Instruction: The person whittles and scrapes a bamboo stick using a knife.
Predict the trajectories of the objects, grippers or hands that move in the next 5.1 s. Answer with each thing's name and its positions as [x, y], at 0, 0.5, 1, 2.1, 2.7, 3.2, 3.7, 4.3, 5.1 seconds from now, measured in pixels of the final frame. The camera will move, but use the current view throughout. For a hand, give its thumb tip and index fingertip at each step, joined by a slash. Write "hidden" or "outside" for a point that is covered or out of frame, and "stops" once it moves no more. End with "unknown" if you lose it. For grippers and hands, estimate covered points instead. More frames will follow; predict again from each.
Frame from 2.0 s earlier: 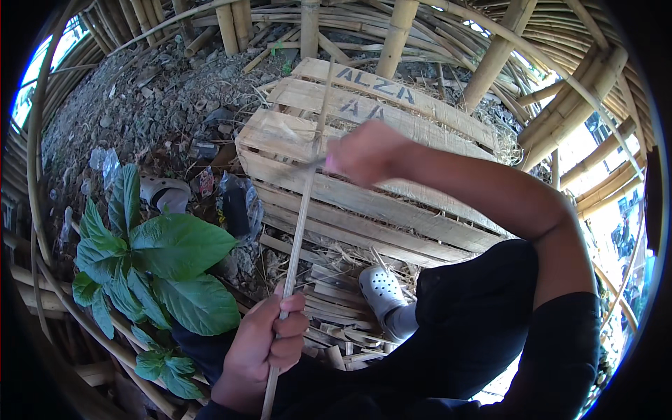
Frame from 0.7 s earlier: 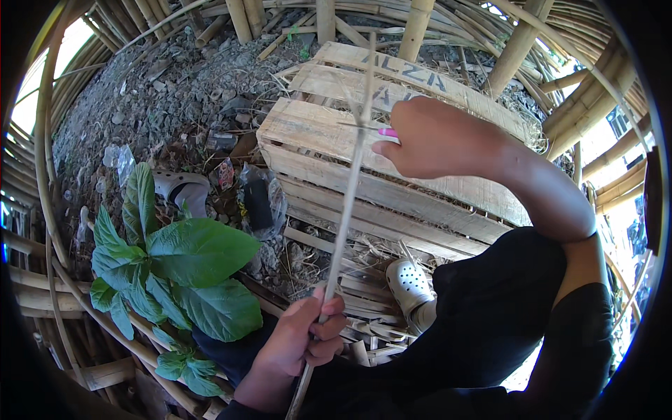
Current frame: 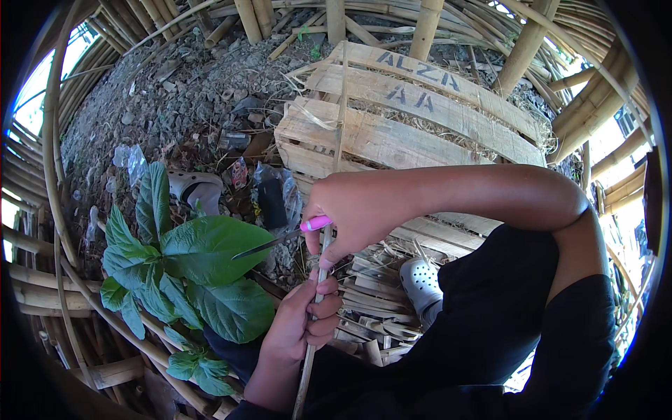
thin bamboo stick: [331, 208] [330, 210] [334, 210] hidden [369, 212] [341, 201] [346, 215] [346, 216] [328, 211]
pink-handled knife: [289, 235] [287, 232] [318, 227] [393, 171] [359, 168] [344, 218] [360, 172] [350, 174] [366, 165]
right hand: [326, 265]/[326, 249] [331, 262]/[325, 251] [359, 257]/[367, 247] [409, 212]/[419, 205] [357, 200]/[401, 205] [350, 249]/[388, 253] [376, 163]/[399, 172] [367, 162]/[390, 165] [385, 142]/[406, 149]

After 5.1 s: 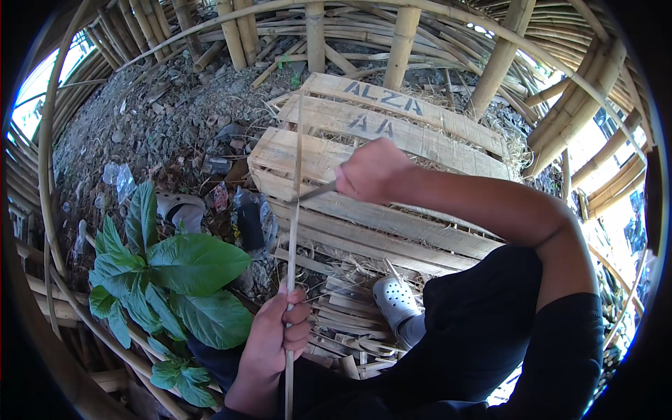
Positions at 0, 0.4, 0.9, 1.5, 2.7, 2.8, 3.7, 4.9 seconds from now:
thin bamboo stick: [293, 229] [282, 232] [273, 224] [284, 228] [294, 233] [304, 233] [297, 235] [309, 239]
pink-handled knife: [330, 188] [318, 197] [284, 272] [286, 226] [303, 213] [323, 165] [303, 186] [339, 102]
left hand: [287, 290]/[295, 305] [278, 283]/[280, 293] [268, 285]/[271, 299] [283, 294]/[280, 305] [287, 291]/[287, 307] [293, 291]/[293, 307] [289, 284]/[291, 297] [300, 294]/[300, 308]
right hand: [346, 166]/[367, 172] [330, 179]/[356, 187] [299, 252]/[328, 252] [299, 202]/[327, 203] [317, 194]/[346, 195] [329, 146]/[356, 152] [310, 165]/[339, 170] [345, 98]/[367, 108]

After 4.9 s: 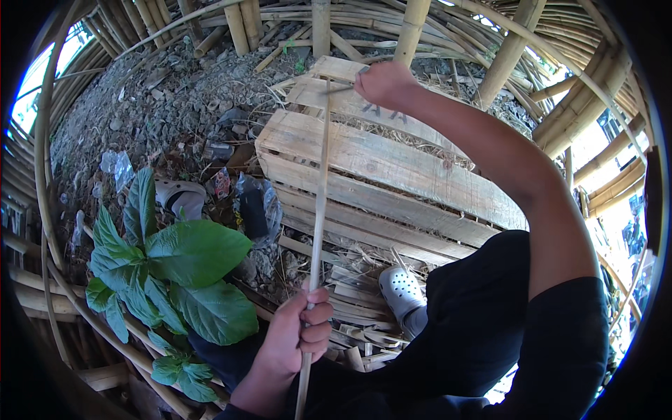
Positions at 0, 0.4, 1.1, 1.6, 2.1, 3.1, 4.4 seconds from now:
thin bamboo stick: [318, 229] [314, 222] [314, 222] [310, 222] [296, 220] [302, 229] [306, 221]
pink-handled knife: [348, 88] [331, 122] [322, 153] [320, 181] [307, 173] [312, 142] [330, 117]
left hand: [308, 287]/[309, 301] [306, 287]/[306, 300] [306, 292]/[303, 305] [304, 294]/[299, 304] [289, 283]/[280, 290] [295, 289]/[286, 299] [295, 287]/[289, 297]
right hand: [355, 84]/[376, 95] [342, 125]/[363, 135] [334, 138]/[354, 143] [332, 158]/[360, 165] [323, 157]/[351, 167] [328, 131]/[350, 141] [344, 109]/[362, 115]

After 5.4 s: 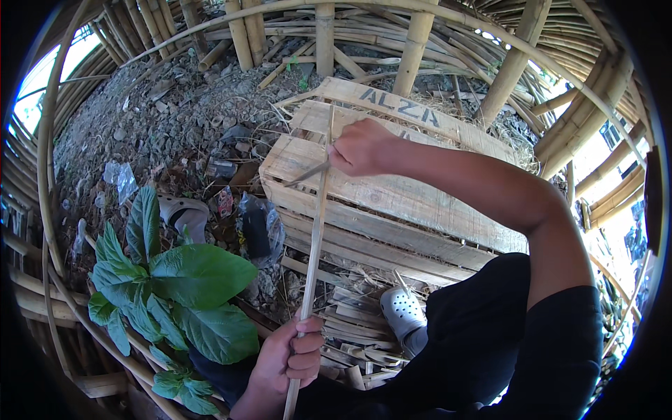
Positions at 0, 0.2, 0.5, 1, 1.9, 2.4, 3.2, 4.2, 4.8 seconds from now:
thin bamboo stick: [315, 247] [319, 246] [321, 246] [319, 242] [321, 247] [319, 245] [324, 246] [352, 255] [366, 252]
pink-handled knife: [318, 169] [331, 146] [343, 123] [333, 158] [348, 112] [375, 93] [342, 121] [384, 83] [392, 89]
left hand: [304, 317]/[299, 328] [306, 315]/[301, 326] [307, 316]/[301, 328] [307, 317]/[299, 329] [307, 320]/[298, 330] [305, 319]/[298, 330] [308, 322]/[300, 332] [325, 329]/[320, 346] [342, 336]/[336, 347]
right hand: [334, 152]/[354, 153] [348, 125]/[368, 130] [360, 117]/[376, 126] [355, 136]/[371, 148] [365, 120]/[380, 125] [392, 93]/[402, 101] [357, 116]/[375, 124] [373, 101]/[392, 104] [398, 105]/[408, 101]

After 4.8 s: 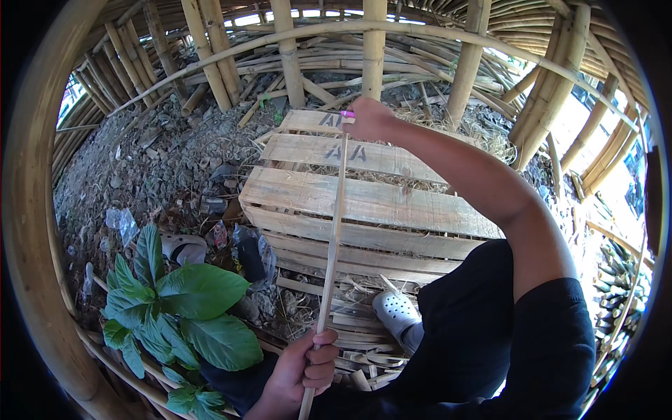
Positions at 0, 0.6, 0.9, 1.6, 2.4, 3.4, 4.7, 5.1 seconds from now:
thin bamboo stick: [332, 257] [328, 260] [329, 257] [308, 254] [343, 234] [334, 236] [326, 235] [319, 239]
pink-handled knife: [339, 113] [328, 122] [384, 55] [354, 133] [354, 114] [326, 196] [316, 244] [302, 285]
left hand: [320, 333]/[314, 342] [314, 327]/[311, 340] [317, 326]/[314, 338] [302, 313]/[300, 324] [319, 309]/[331, 328] [322, 309]/[340, 325] [303, 299]/[333, 307] [299, 298]/[314, 302]
right hand: [346, 126]/[356, 121] [342, 132]/[347, 130] [379, 78]/[386, 78] [353, 151]/[365, 162] [350, 129]/[357, 142] [332, 217]/[350, 225] [315, 256]/[348, 263] [314, 270]/[348, 277]

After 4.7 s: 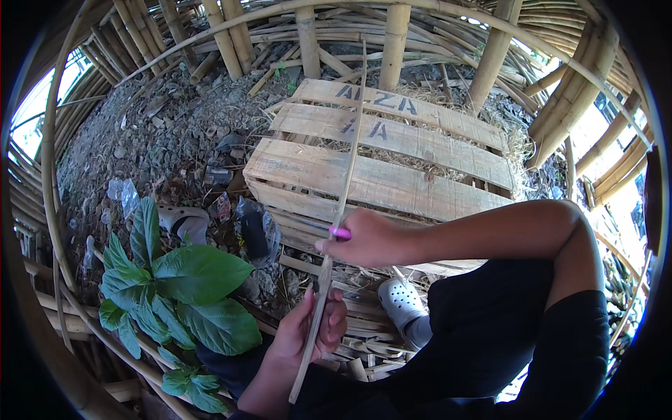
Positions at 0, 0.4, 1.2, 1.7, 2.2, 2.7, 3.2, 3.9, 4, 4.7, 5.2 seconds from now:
thin bamboo stick: [338, 218] [329, 222] [338, 234] [341, 233] [338, 230] [338, 233] [331, 239] [330, 246] [328, 244] [334, 244] [336, 239]
pink-handled knife: [326, 228] [307, 272] [328, 274] [334, 253] [331, 246] [342, 195] [325, 251] [323, 248] [313, 259] [339, 198] [337, 198]
left hand: [307, 288]/[339, 298] [304, 286]/[319, 293] [323, 300]/[341, 319] [325, 299]/[343, 320] [320, 299]/[338, 316] [321, 302]/[338, 322] [313, 300]/[326, 320] [313, 304]/[323, 325] [313, 303]/[321, 323] [315, 308]/[332, 331] [318, 309]/[334, 332]
right hand: [324, 241]/[359, 251] [322, 258]/[358, 266] [350, 257]/[380, 260] [358, 238]/[383, 242] [353, 237]/[373, 242] [368, 209]/[380, 212] [348, 238]/[372, 241] [348, 234]/[370, 243] [337, 245]/[360, 250] [358, 213]/[374, 218] [358, 218]/[373, 220]

